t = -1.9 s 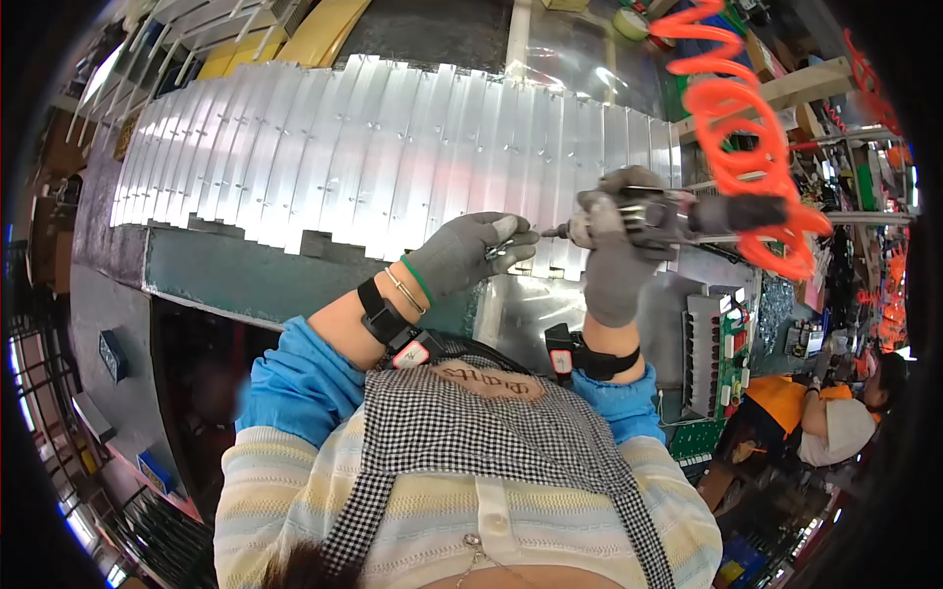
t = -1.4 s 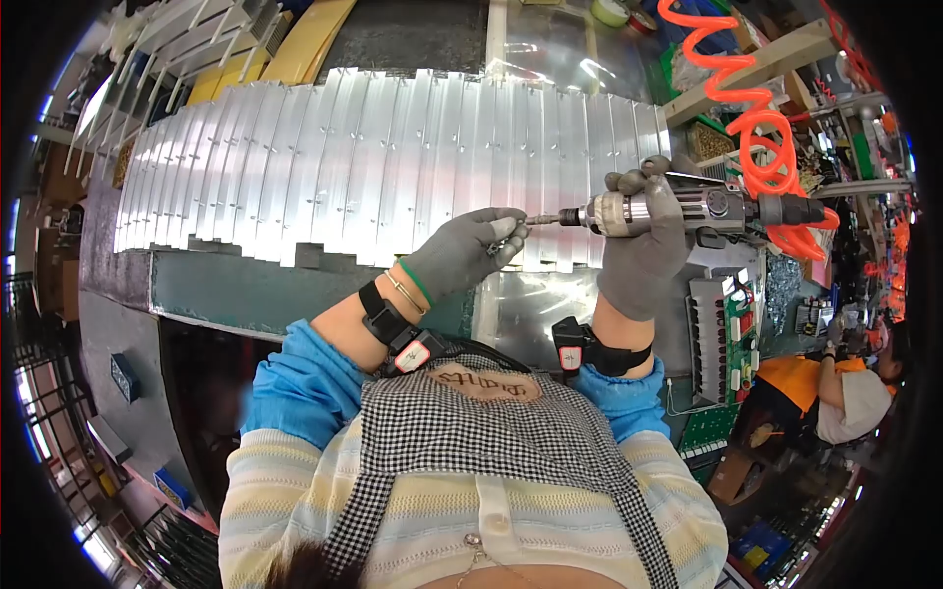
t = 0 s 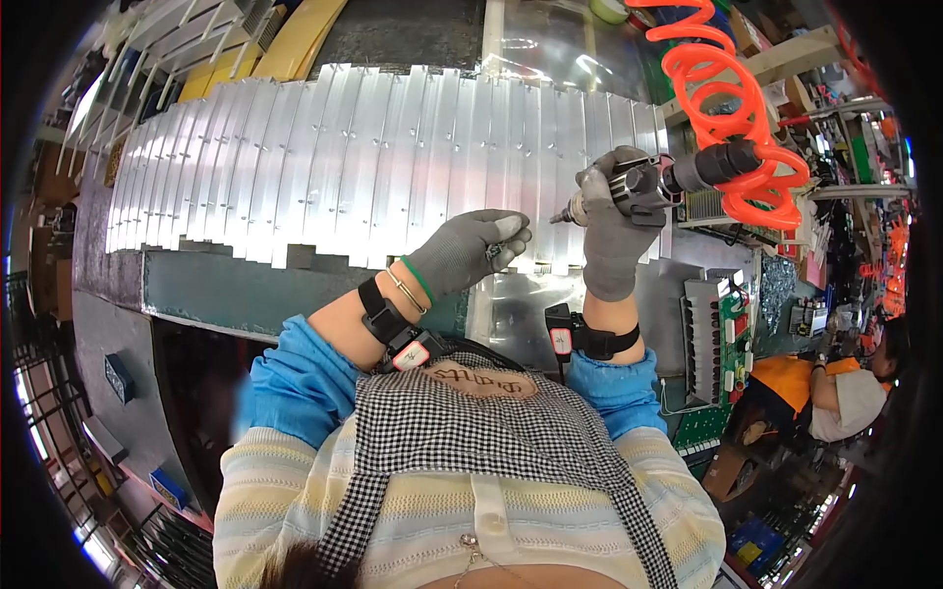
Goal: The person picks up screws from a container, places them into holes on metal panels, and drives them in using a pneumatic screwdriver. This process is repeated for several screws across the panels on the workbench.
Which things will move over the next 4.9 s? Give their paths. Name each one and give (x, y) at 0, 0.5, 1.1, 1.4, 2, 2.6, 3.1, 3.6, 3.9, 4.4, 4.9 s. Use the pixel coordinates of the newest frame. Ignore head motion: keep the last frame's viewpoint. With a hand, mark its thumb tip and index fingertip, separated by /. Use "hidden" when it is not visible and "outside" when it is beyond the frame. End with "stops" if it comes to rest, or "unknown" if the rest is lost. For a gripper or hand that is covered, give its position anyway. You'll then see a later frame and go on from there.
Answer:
pneumatic screwdriver with orange coiled hose: (648, 184) (689, 217) (679, 217) (661, 207) (695, 227) (693, 213) (679, 200) (697, 223) (709, 225) (694, 214) (726, 230)
handful of small silver screws: (495, 252) (504, 252) (510, 261) (507, 257) (513, 254) (517, 258) (510, 252) (514, 255) (521, 264) (514, 262) (522, 254)
left hand: (513, 220)/(525, 225) (523, 218)/(532, 234) (522, 236)/(535, 239) (525, 229)/(535, 234) (529, 218)/(538, 241) (527, 239)/(541, 240) (526, 227)/(537, 229) (531, 218)/(542, 243) (533, 239)/(545, 245) (532, 239)/(543, 241) (537, 224)/(548, 234)
right hand: (590, 174)/(614, 152) (662, 191)/(683, 163) (631, 197)/(656, 179) (603, 194)/(629, 174) (662, 204)/(684, 174) (647, 190)/(675, 174) (638, 183)/(663, 168) (665, 202)/(688, 175) (668, 202)/(691, 186) (648, 193)/(673, 178) (690, 204)/(713, 178)

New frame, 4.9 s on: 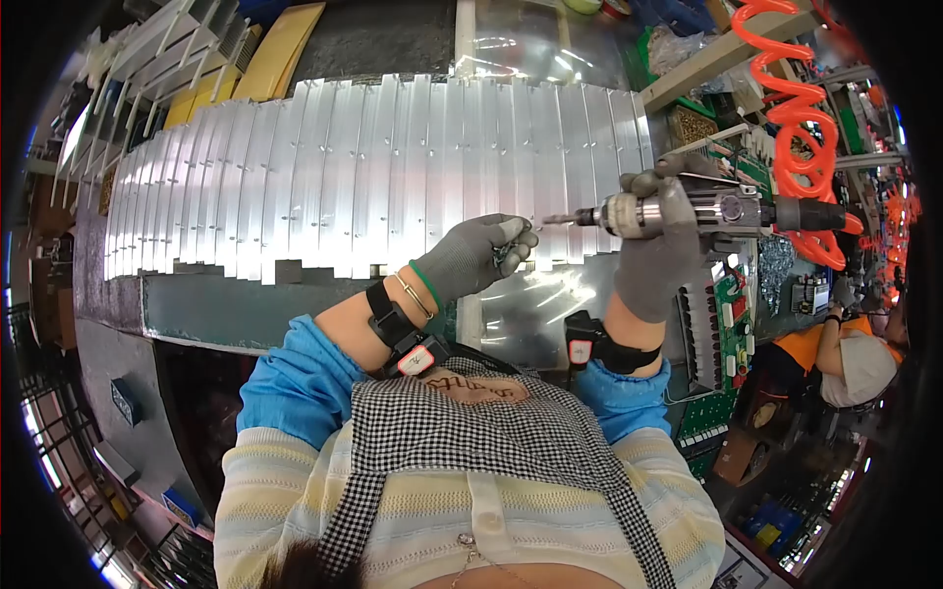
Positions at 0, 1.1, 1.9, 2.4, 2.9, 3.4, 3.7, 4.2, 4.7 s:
pneumatic screwdriver with orange coiled hose: (704, 212) (691, 194) (680, 202) (709, 205) (704, 195) (691, 198) (681, 194) (720, 200) (676, 200)
right hand: (663, 188)/(687, 159) (647, 175)/(673, 161) (646, 182)/(664, 155) (667, 175)/(686, 161) (667, 173)/(681, 166) (650, 178)/(668, 170) (638, 178)/(664, 164) (684, 167)/(709, 151) (641, 171)/(662, 149)

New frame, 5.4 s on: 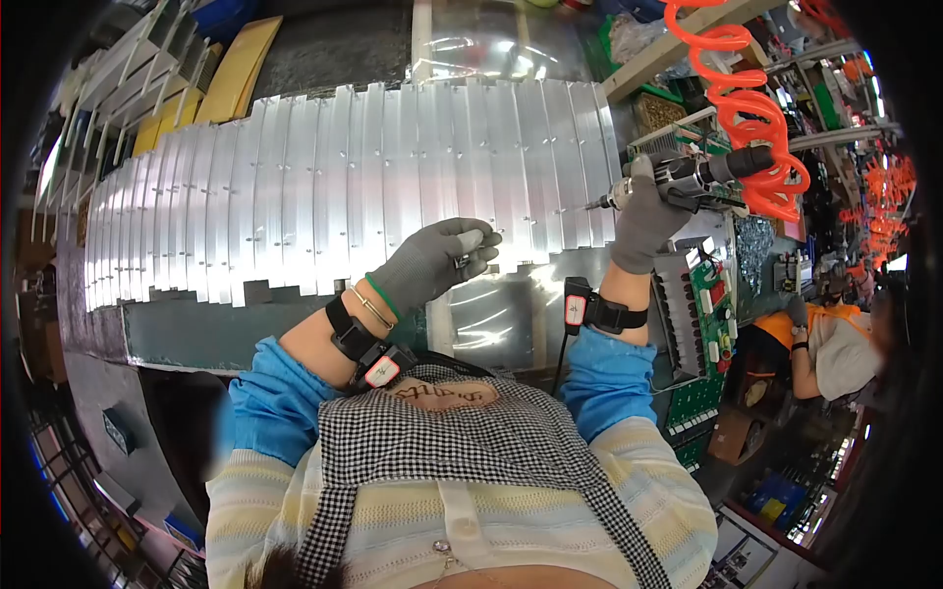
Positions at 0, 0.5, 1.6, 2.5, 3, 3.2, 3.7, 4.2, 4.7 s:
pneumatic screwdriver with orange coiled hose: (679, 177) (684, 208) (693, 189) (696, 211) (650, 204) (663, 205) (713, 195) (702, 172) (710, 208)
handful of small silver screws: (463, 262) (473, 251) (465, 258) (477, 250) (468, 253) (490, 250) (517, 240) (507, 242) (510, 236)
left hand: (476, 233)/(486, 230) (479, 210)/(494, 227) (481, 225)/(488, 235) (487, 211)/(497, 235) (479, 203)/(485, 233) (502, 203)/(509, 233) (524, 226)/(534, 221) (523, 216)/(532, 219) (525, 199)/(535, 215)
right hand: (641, 158)/(657, 154) (650, 178)/(663, 154) (659, 167)/(675, 159) (674, 180)/(674, 155) (615, 180)/(635, 152) (638, 184)/(655, 160) (690, 170)/(702, 168) (671, 153)/(686, 154) (682, 180)/(699, 160)

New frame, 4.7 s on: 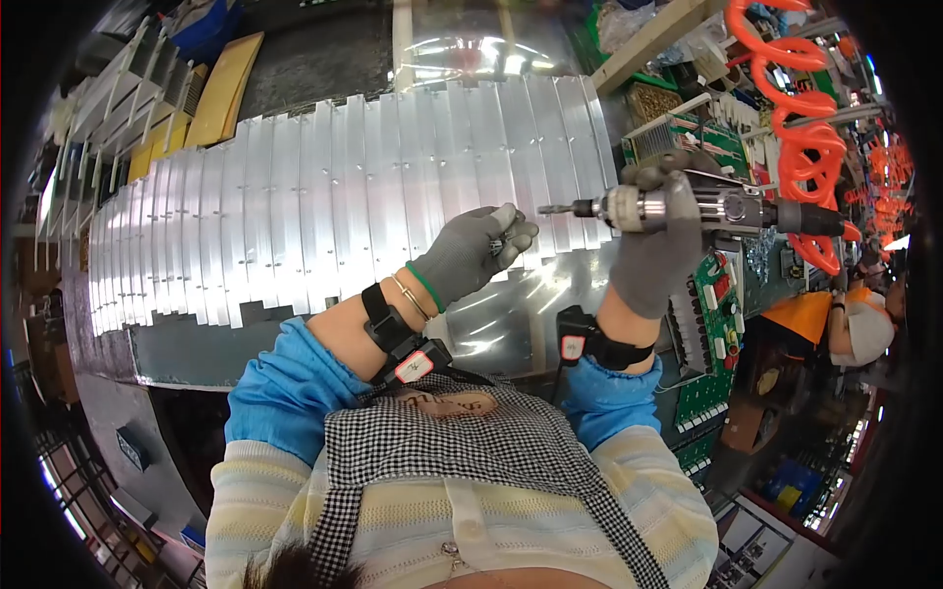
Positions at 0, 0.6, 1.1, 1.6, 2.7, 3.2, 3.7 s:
pneumatic screwdriver with orange coiled hose: (704, 209) (698, 195) (709, 182) (707, 166) (509, 340) (139, 402) (95, 453)
handful of small silver screws: (497, 246) (497, 247) (488, 248) (487, 249) (168, 417) hidden hidden
left hand: (510, 206)/(522, 221) (505, 207)/(521, 228) (496, 232)/(507, 224) (496, 229)/(508, 226) (158, 418)/(155, 415) (124, 488)/(120, 466) (127, 481)/(121, 466)
right hand: (672, 180)/(690, 156) (658, 171)/(668, 151) (679, 159)/(697, 155) (673, 149)/(690, 145) (441, 310)/(431, 253) (114, 394)/(112, 360) (96, 439)/(85, 423)

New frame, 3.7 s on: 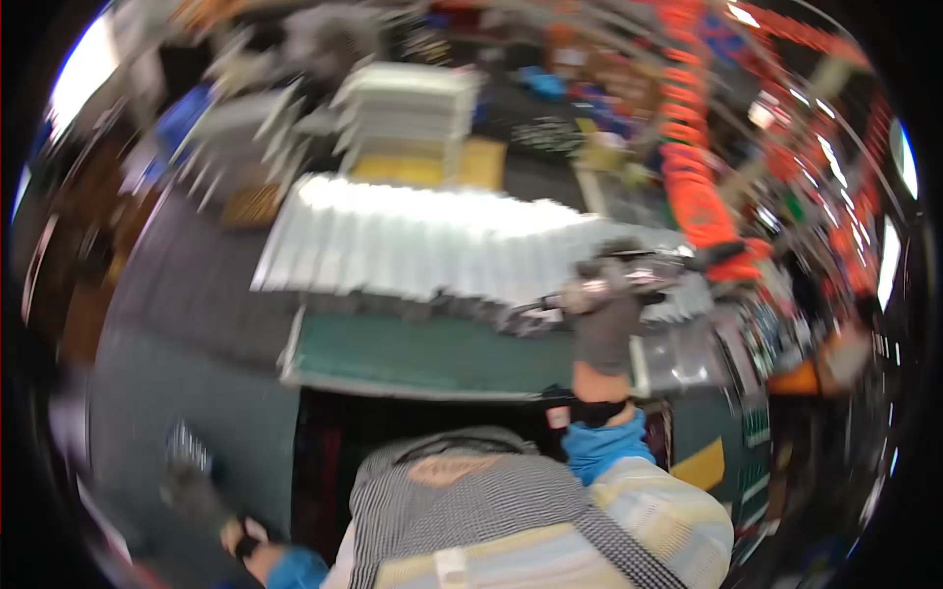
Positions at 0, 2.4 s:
left hand: (179, 483)/(174, 460) (431, 311)/(437, 307)
right hand: (605, 280)/(610, 259) (763, 87)/(771, 78)

